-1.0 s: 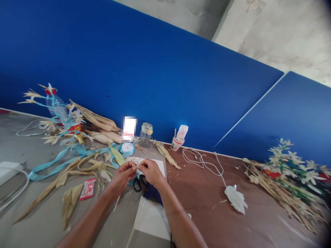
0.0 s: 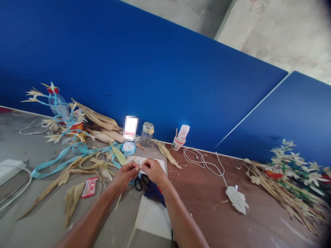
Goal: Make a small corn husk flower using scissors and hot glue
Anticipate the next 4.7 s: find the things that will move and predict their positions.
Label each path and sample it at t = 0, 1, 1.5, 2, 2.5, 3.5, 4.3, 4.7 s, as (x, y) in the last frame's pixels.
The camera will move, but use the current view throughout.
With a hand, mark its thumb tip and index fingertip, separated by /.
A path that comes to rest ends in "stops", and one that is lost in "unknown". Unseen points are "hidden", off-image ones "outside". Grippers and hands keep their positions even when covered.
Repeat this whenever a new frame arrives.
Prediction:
small pale corn husk piece: (140, 166) (140, 165) (138, 164) (138, 164) (126, 161) (134, 163) stops
left hand: (139, 168)/(138, 169) (140, 168)/(138, 168) (139, 166)/(136, 167) (137, 166)/(137, 164) (125, 158)/(127, 162) (135, 163)/(135, 164) (137, 165)/(137, 166) (137, 166)/(136, 166)
right hand: (141, 166)/(142, 169) (141, 167)/(141, 168) (142, 167)/(142, 166) (141, 164)/(142, 167) (138, 168)/(137, 169) (136, 164)/(137, 166) (140, 163)/(140, 165) (139, 164)/(140, 167)

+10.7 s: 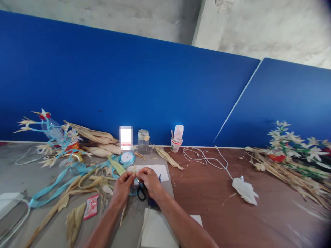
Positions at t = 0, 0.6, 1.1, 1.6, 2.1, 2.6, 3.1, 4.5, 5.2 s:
right hand: (137, 174)/(140, 176) (137, 173)/(140, 176) (138, 173)/(139, 175) (139, 172)/(142, 173) (140, 167)/(140, 172) (139, 173)/(142, 173) (141, 169)/(143, 172) (147, 172)/(147, 173) (143, 189)/(143, 186)

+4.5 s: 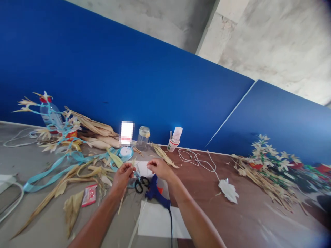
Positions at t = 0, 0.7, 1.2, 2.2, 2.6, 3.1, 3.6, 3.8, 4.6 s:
black-handled scissors: (140, 182) (137, 177) (145, 165) (143, 173) (142, 174) (143, 175) (142, 174) (145, 172) (145, 162)
right hand: (147, 166)/(147, 168) (141, 182)/(141, 180) (144, 169)/(141, 163) (142, 181)/(138, 178) (143, 182)/(141, 180) (143, 182)/(142, 183) (142, 181)/(140, 181) (143, 177)/(140, 175) (140, 167)/(143, 159)

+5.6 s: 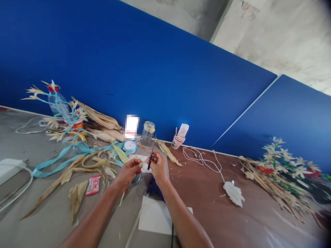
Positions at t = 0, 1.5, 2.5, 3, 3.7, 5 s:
small pale corn husk piece: (143, 163) (134, 159) (132, 157) stops
black-handled scissors: (151, 158) (140, 166) stops
left hand: (144, 165)/(142, 163) (134, 157)/(131, 158) stops
right hand: (147, 160)/(149, 152) (136, 174)/(136, 167) (138, 174)/(135, 169) (140, 175)/(136, 169) (138, 175)/(137, 170) (137, 175)/(135, 172)

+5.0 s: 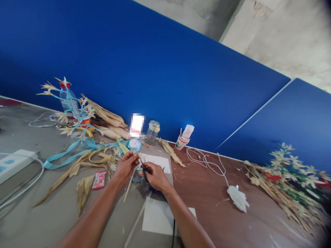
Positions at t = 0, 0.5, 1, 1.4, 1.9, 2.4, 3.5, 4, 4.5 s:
small pale corn husk piece: (138, 154) (137, 154) (137, 155) (147, 160) (145, 161) (144, 159) hidden hidden hidden
black-handled scissors: (143, 165) (143, 165) (149, 161) (155, 157) (154, 158) (154, 159) (160, 156) stops
left hand: (139, 155)/(136, 155) (138, 155)/(135, 155) (138, 154)/(134, 154) (146, 161)/(144, 160) (147, 160)/(144, 162) (143, 158)/(140, 157) (133, 155)/(132, 149) (134, 166)/(141, 162) (131, 162)/(135, 165)
right hand: (142, 173)/(140, 170) (143, 173)/(140, 170) (144, 165)/(145, 160) (150, 161)/(153, 154) (150, 162)/(152, 154) (150, 161)/(152, 154) (156, 157)/(160, 150) (156, 157)/(159, 150) (154, 158)/(157, 151)

